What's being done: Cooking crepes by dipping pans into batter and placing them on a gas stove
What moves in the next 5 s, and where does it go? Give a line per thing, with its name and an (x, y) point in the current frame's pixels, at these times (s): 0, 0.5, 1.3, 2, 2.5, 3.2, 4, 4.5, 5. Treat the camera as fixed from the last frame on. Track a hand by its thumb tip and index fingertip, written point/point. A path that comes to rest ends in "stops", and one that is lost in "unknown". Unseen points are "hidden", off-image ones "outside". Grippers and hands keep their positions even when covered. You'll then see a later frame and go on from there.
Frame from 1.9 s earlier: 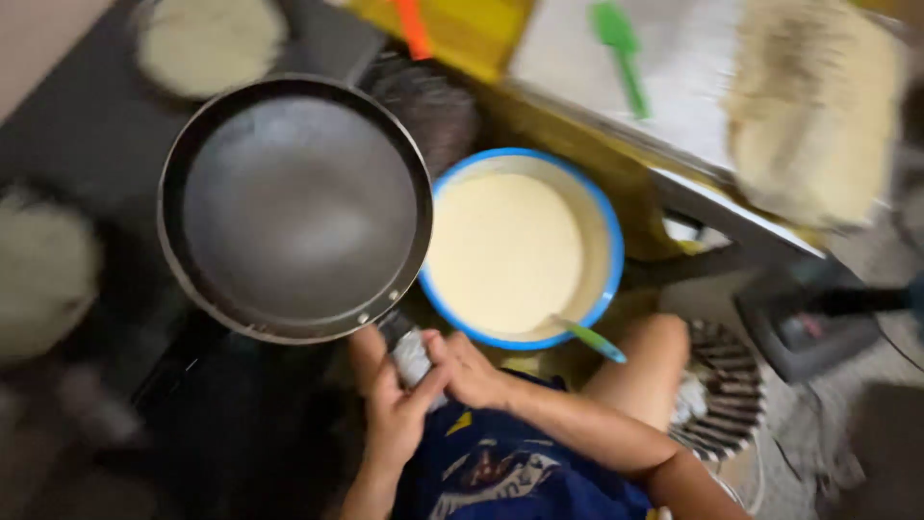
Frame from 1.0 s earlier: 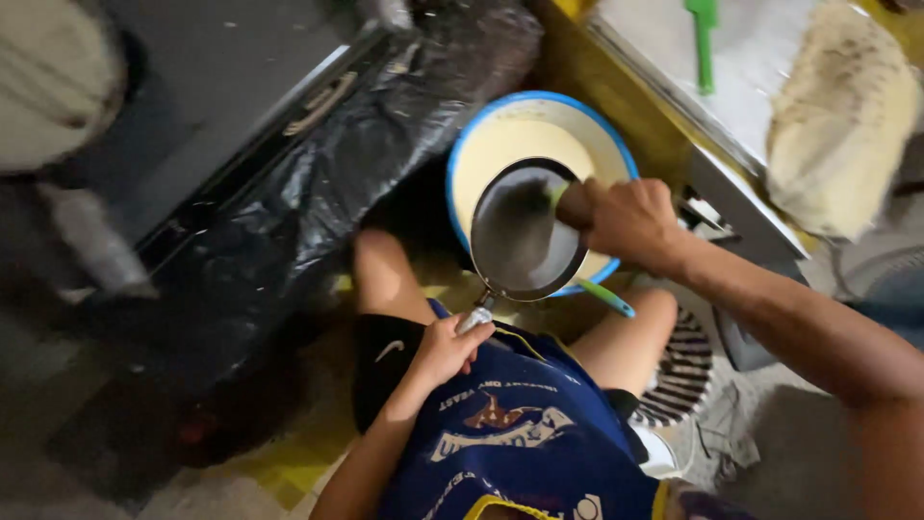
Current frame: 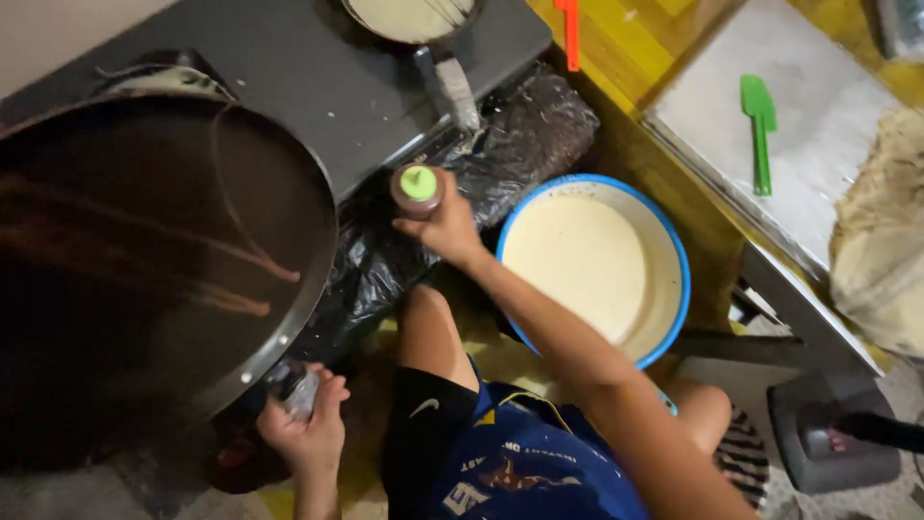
black frying pan with wrapped handle: (144, 274) (465, 224) (571, 255) (550, 236) (587, 212) (635, 295) (585, 251) (625, 292) (591, 243)
ladle with green handle: (664, 400) (616, 360) (691, 345) (686, 264) (668, 297) (719, 302) (707, 303) (640, 363) (644, 368)
left hand: (336, 373)/(316, 370) (464, 357)/(432, 350) (519, 320)/(487, 331) (501, 303)/(501, 327) (560, 313)/(560, 329) (569, 371)/(550, 377) (537, 330)/(517, 340) (525, 333)/(514, 337) (549, 335)/(534, 344)
right hand: (397, 225)/(426, 172) (630, 375)/(640, 375) (753, 403)/(750, 375) (729, 338)/(732, 305) (729, 383)/(726, 348) (735, 391)/(757, 358) (752, 381)/(758, 350) (675, 393)/(676, 399) (578, 285)/(576, 264)

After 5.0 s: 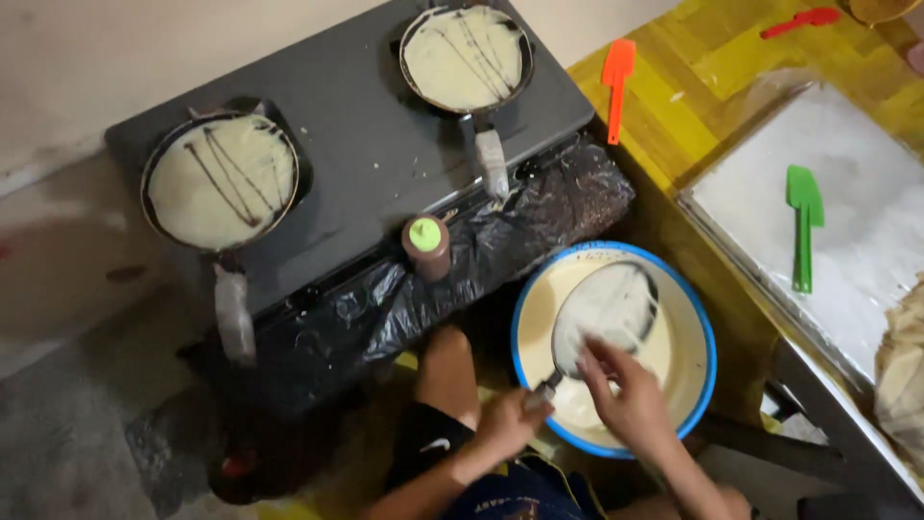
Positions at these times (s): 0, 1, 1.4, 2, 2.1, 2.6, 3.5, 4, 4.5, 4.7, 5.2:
black frying pan with wrapped handle: (603, 321) (455, 66) (474, 66) stops
black frying pan with wrapped handle: (465, 58) (839, 219) outside outside outside (551, 184) (508, 347) (596, 385) (378, 267) (351, 276) (597, 339)
chocolate squeeze bottle with green cap: (427, 247) (427, 247) hidden hidden hidden hidden (584, 384) (687, 421) (555, 256) (491, 233) (473, 235)
left hand: (550, 406)/(534, 412) (453, 135)/(460, 150) (487, 249)/(552, 289) (498, 346)/(513, 379) (516, 361)/(519, 386) (603, 394)/(581, 341) (470, 450)/(459, 470) (536, 466)/(520, 483) (398, 427)/(392, 452) (376, 441)/(375, 458) (508, 470)/(493, 484)
right hand: (582, 364)/(584, 340) (847, 384)/(810, 355) outside outside outside (622, 351)/(572, 361) (576, 417)/(589, 343) (683, 467)/(692, 417) (528, 268)/(566, 242) (469, 255)/(509, 216) (795, 398)/(790, 397)

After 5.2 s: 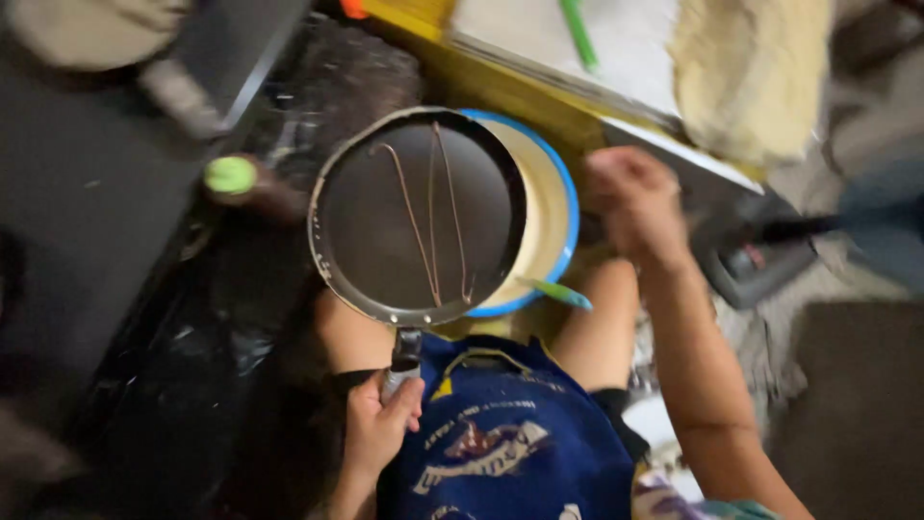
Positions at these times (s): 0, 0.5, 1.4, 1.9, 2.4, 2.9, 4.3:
black frying pan with wrapped handle: (417, 217) (435, 215) (445, 219) (431, 189) (432, 183) (483, 219) (519, 227)
ladle with green handle: (553, 292) (553, 292) (588, 234) (517, 202) (507, 185) (527, 214) (544, 212)
left hand: (416, 377)/(412, 397) (432, 342)/(425, 363) (405, 298)/(376, 312) (405, 263)/(410, 290) (444, 293)/(454, 310) (455, 262)/(450, 292) (470, 320)/(468, 337)
right hand: (601, 162)/(599, 163) (658, 275)/(670, 276) (646, 254)/(652, 232) (602, 251)/(592, 215) (591, 239)/(577, 203) (586, 268)/(586, 234) (595, 267)/(601, 239)

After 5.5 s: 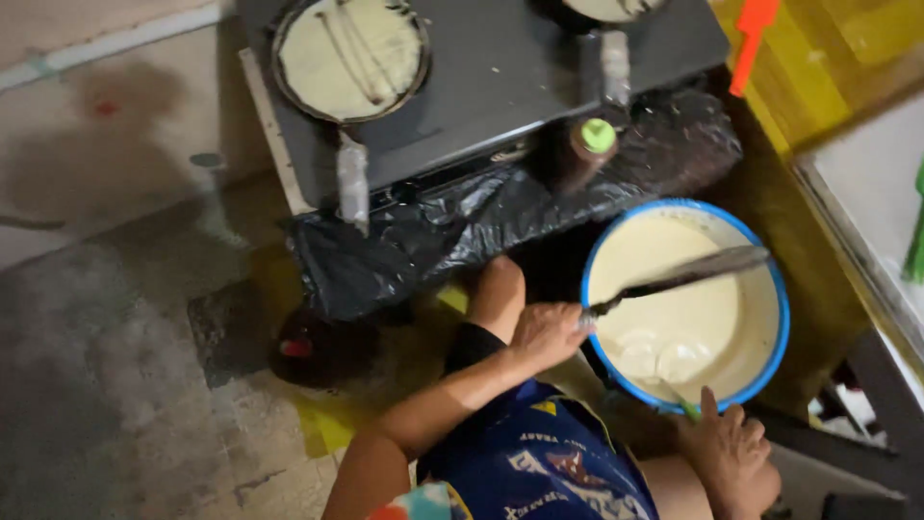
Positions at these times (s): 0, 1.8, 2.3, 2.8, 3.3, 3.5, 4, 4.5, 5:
black frying pan with wrapped handle: (693, 270) hidden hidden hidden (353, 69) stops
black frying pan with wrapped handle: (349, 55) outside outside outside (531, 133) (393, 164) (565, 259) (681, 347) (460, 176)
chocolate squeeze bottle with green cap: (586, 152) (586, 152) (586, 152) (586, 152) (586, 152) (586, 152) (675, 319) (782, 404) (675, 229)
ladle with green handle: (679, 399) (702, 430) stops
right hand: (669, 403)/(696, 388) outside outside outside (636, 313)/(594, 321) (564, 212)/(611, 183) (623, 319)/(658, 291) (728, 414)/(762, 414) (652, 229)/(688, 212)

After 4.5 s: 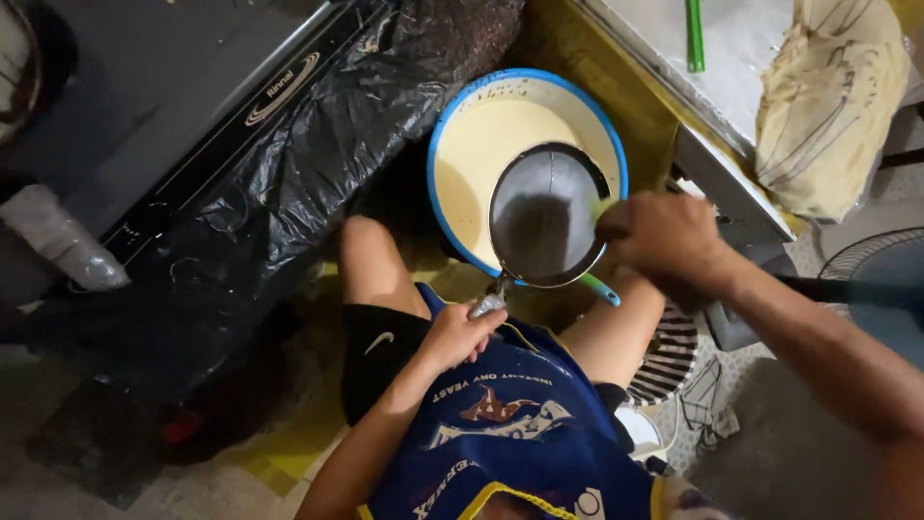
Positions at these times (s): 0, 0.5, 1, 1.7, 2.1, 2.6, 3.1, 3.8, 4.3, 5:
black frying pan with wrapped handle: (549, 215) (233, 130) (355, 147) (510, 170) (523, 161) (483, 132) (541, 114) (593, 196) (600, 186) (545, 186)
chocolate squeeze bottle with green cap: (635, 234) (481, 109) (416, 104) (329, 97) stops
ladle with green handle: (598, 287) (598, 287) (621, 261) (658, 219) (612, 205) (612, 149) (605, 193) (667, 199) (625, 213) (595, 253)
left hand: (505, 315)/(489, 336) (350, 308)/(357, 328) (389, 329)/(386, 321) (446, 255)/(416, 269) (466, 226)/(453, 251) (440, 218)/(443, 248) (506, 222)/(507, 249) (516, 277)/(500, 293) (521, 277)/(509, 296) (448, 253)/(439, 241)
right hand: (599, 266)/(625, 248) (459, 121)/(486, 84) (493, 226)/(502, 195) (706, 253)/(706, 248) (678, 272)/(680, 236) (661, 226)/(671, 188) (661, 275)/(673, 237) (693, 289)/(712, 258) (679, 290)/(692, 260) (635, 287)/(626, 288)

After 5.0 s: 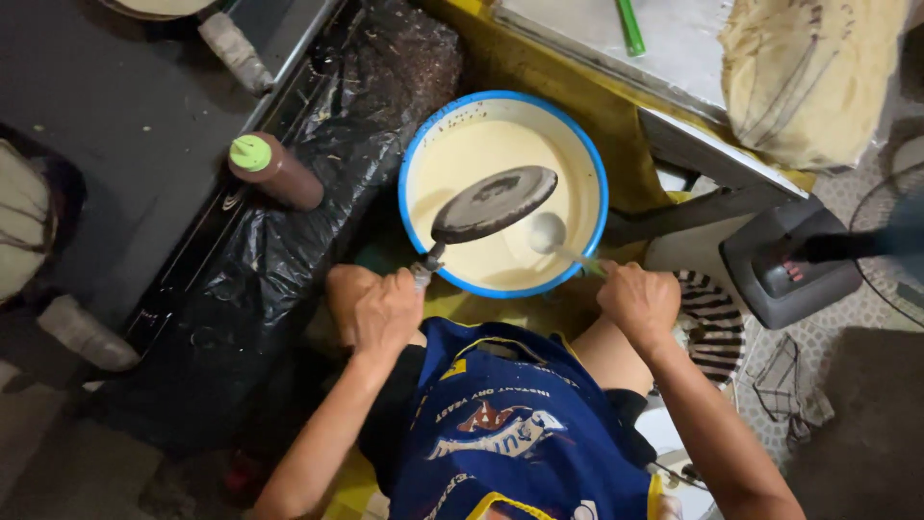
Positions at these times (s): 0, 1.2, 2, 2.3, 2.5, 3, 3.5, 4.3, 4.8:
black frying pan with wrapped handle: (162, 7) outside outside outside outside outside (17, 295) (537, 243) (374, 187)
black frying pan with wrapped handle: (494, 204) outside outside stops
chocolate squeeze bottle with green cap: (276, 170) (276, 170) (276, 170) (276, 170) (276, 170) (276, 170) (269, 173) (620, 300) (530, 168)
ladle with green handle: (575, 254) (589, 279) stops
left hand: (416, 284)/(404, 275) (324, 91)/(343, 108) (204, 39)/(255, 52) (221, 70)/(260, 87) (287, 143)/(357, 121) (522, 191)/(479, 147) (232, 380)/(230, 399) (508, 335)/(491, 349) (414, 323)/(391, 324)
right hand: (615, 282)/(611, 284) outside (841, 50)/(864, 24) (843, 32)/(859, 22) (864, 11)/(877, 2) (613, 111)/(624, 118) (268, 227)/(288, 141) (606, 301)/(628, 280) (502, 192)/(528, 146)

